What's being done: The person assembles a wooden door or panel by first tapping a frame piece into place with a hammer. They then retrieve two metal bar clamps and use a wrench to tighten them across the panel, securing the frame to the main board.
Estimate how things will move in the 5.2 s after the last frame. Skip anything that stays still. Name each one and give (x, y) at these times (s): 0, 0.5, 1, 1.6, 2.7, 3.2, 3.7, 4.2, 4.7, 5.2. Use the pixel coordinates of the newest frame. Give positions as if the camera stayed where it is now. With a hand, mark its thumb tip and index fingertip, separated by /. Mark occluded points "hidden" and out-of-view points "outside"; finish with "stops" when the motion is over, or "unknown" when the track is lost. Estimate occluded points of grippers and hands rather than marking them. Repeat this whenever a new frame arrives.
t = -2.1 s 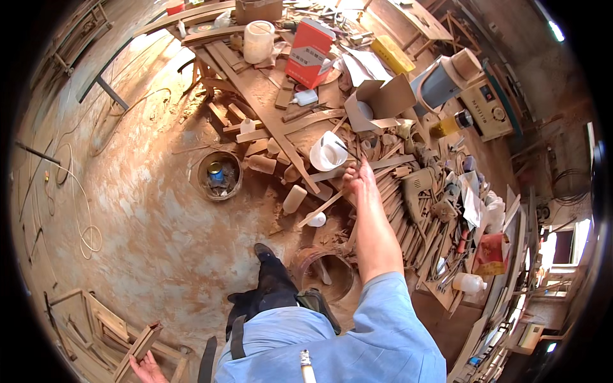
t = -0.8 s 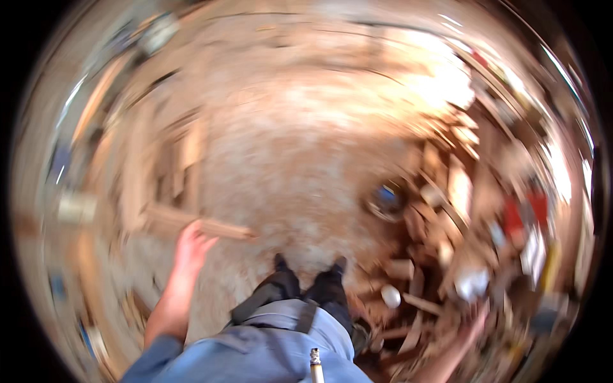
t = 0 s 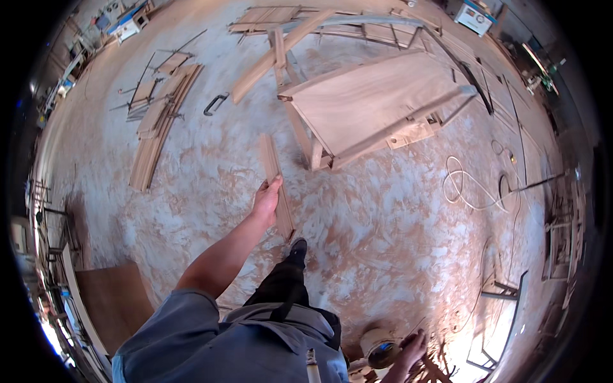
short wooden frame piece: (276, 186) (286, 148) (293, 143) (295, 145) (296, 145) (296, 142) (298, 138) (298, 139) (297, 141) (290, 145)
large framed wooden panel: (375, 105) (375, 105) (375, 105) (375, 105) (375, 105) (366, 120) (365, 118) (368, 118) (372, 117) (380, 121)
left hand: (279, 176)/(280, 181) (290, 143)/(289, 147) (298, 137)/(293, 141) (301, 141)/(293, 145) (301, 139)/(297, 148) (300, 135)/(296, 143) (301, 131)/(300, 140) (318, 133)/(300, 143) (313, 139)/(299, 146) (305, 145)/(297, 148)
right hand: (424, 331)/(418, 330) (424, 230)/(418, 232) (429, 147)/(425, 152) (414, 127)/(409, 128) (375, 164)/(372, 172) (363, 156)/(357, 162) (362, 157)/(356, 161) (360, 159)/(355, 163) (360, 160)/(353, 166) (460, 116)/(459, 122)

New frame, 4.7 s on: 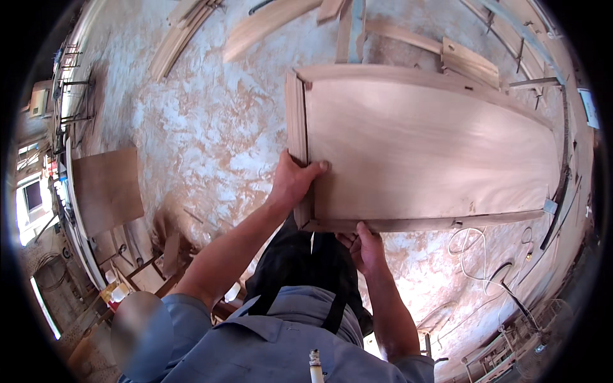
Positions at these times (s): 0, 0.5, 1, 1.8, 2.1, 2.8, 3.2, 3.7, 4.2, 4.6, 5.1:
short wooden frame piece: (299, 149) (288, 150) (248, 152) (296, 144) (305, 150) stops
large framed wooden panel: (431, 153) (440, 154) (416, 146) (431, 146) (416, 146) stops
claw hammer with black handle: (557, 208) (557, 208) (550, 207) (549, 226) (476, 170) (271, 223) (266, 224) (269, 202) (262, 193) (274, 190) (268, 226)
left hand: (320, 163)/(301, 154) (308, 161)/(300, 152) (264, 157)/(255, 161) (321, 148)/(291, 133) (465, 210)/(451, 185) (281, 218)/(282, 226) (275, 224)/(276, 232) (277, 198)/(278, 208) (270, 184)/(272, 193) (283, 180)/(283, 191) (280, 222)/(279, 231)
right hand: (362, 221)/(353, 215) (510, 253)/(505, 252) (536, 234)/(543, 241) (539, 229)/(535, 230) (440, 218)/(452, 203) (427, 94)/(440, 70) (428, 92)/(439, 70) stops

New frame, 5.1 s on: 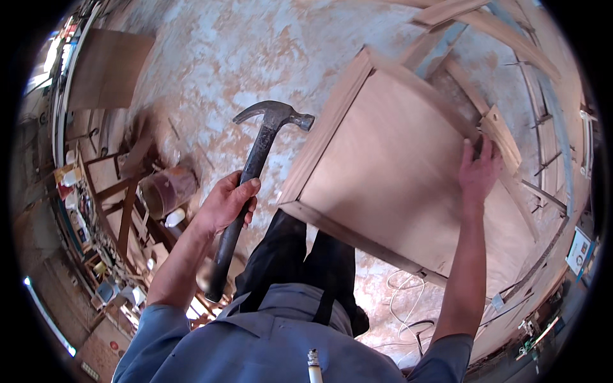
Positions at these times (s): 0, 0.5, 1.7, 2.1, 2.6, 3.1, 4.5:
short wooden frame piece: (323, 126) (323, 126) (323, 126) (323, 126) (323, 126) (323, 126) (360, 157)
large framed wooden panel: (417, 177) (417, 177) (417, 177) (417, 177) (417, 177) hidden (449, 203)
claw hammer with black handle: (246, 182) (239, 225) (260, 168) (272, 151) (272, 147) (288, 177) (465, 335)
left hand: (258, 182)/(253, 190) (248, 225)/(244, 232) (271, 161)/(268, 172) (283, 142)/(278, 153) (287, 139)/(279, 151) (303, 191)/(295, 181) (408, 266)/(441, 244)
right hand: (466, 142)/(484, 132) (469, 139)/(486, 131) (463, 143)/(483, 135) (463, 144)/(483, 135) (463, 144)/(483, 136) (470, 162)/(492, 149) (473, 330)/(468, 329)

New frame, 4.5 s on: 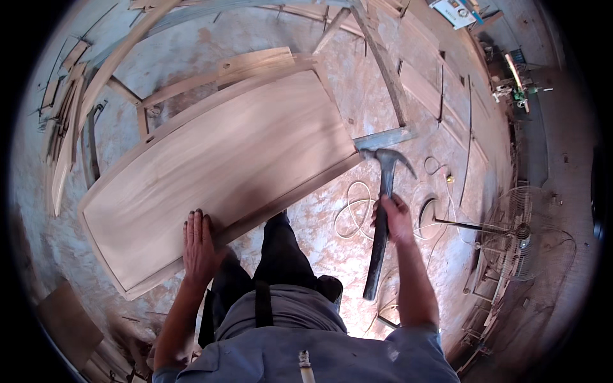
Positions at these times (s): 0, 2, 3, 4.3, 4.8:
large framed wooden panel: (222, 170) (225, 166) (223, 170) (199, 186) (194, 185)
claw hammer with black handle: (384, 209) (406, 130) (375, 139) (407, 112) (408, 113)
left hand: (225, 249)/(206, 215) (239, 225)/(230, 209) (236, 233)/(230, 213) (257, 218)/(249, 197) (259, 216)/(252, 197)
right hand: (384, 194)/(379, 200) (399, 124)/(405, 129) (375, 125)/(372, 130) (399, 106)/(412, 103) (387, 96)/(403, 91)

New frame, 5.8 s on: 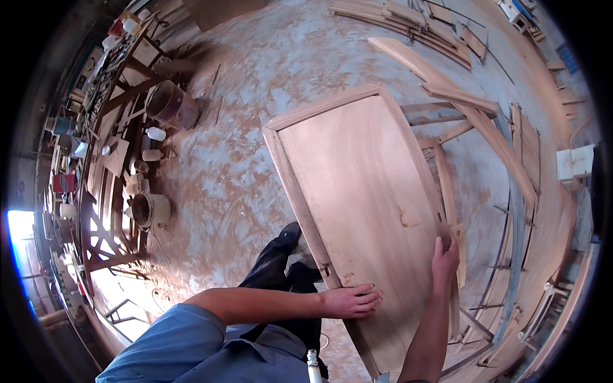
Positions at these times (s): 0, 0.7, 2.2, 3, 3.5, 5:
large framed wooden panel: (369, 220) (348, 175) stops
left hand: (357, 312)/(372, 308) (239, 263)/(244, 262) (142, 298)/(152, 294) (134, 283)/(142, 281) (130, 303)/(138, 296) (142, 77)/(157, 83)
right hand: (440, 239)/(451, 236) (311, 342)/(312, 339) (180, 267)/(193, 262) (162, 245)/(171, 243) (174, 280)/(180, 281) (201, 80)/(206, 90)

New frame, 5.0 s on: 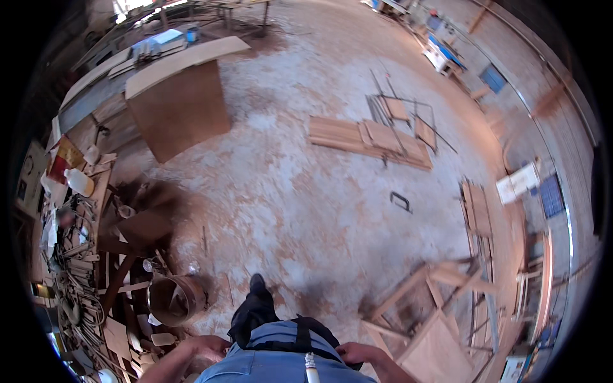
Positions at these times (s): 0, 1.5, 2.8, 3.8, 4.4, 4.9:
lit cigarette: (311, 369) (311, 369) (311, 369) outside outside outside
left hand: (230, 363)/(239, 353) (282, 33)/(281, 35) outside outside outside outside
right hand: (337, 360)/(332, 358) (326, 86)/(327, 90) (339, 43)/(340, 45) (320, 16)/(320, 17) (305, 2)/(306, 4) outside

